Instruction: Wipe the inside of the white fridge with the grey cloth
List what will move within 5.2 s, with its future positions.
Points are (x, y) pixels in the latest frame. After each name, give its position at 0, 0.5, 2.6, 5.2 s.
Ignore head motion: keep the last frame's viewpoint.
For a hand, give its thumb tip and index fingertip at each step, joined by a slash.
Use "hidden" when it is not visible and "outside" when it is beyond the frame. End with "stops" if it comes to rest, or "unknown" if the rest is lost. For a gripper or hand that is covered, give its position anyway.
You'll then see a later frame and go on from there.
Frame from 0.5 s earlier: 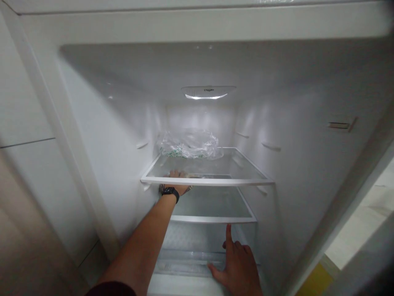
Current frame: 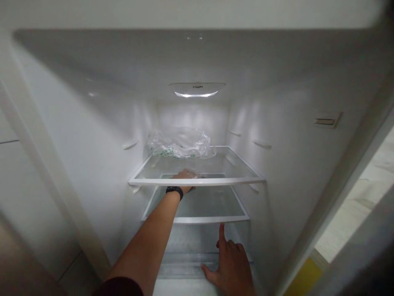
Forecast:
grey patterned cloth: (190, 181) hidden (197, 192) hidden

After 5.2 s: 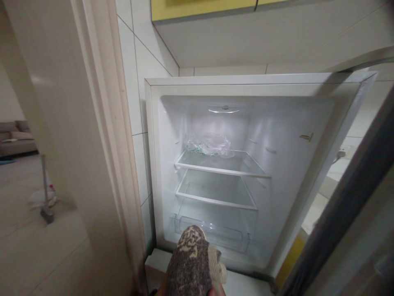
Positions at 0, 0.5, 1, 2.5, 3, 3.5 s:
grey patterned cloth: hidden hidden hidden (194, 145) (190, 155) (227, 164)

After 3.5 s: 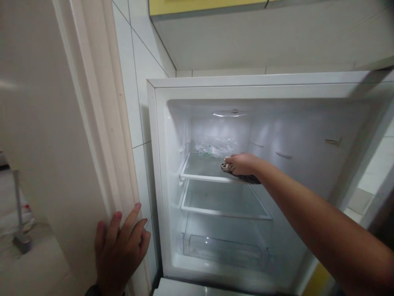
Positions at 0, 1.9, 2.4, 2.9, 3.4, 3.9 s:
grey patterned cloth: (237, 172) (249, 160) (256, 167) (254, 172) (212, 172) (198, 170)
right hand: (235, 172)/(227, 165) (241, 158)/(241, 157) (247, 164)/(248, 161) (246, 168)/(245, 164) (202, 170)/(206, 167) (194, 169)/(196, 163)

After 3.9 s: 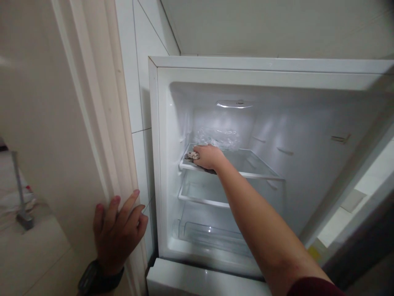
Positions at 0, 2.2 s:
grey patterned cloth: (198, 160) (185, 187)
right hand: (194, 159)/(196, 154) (186, 173)/(186, 173)

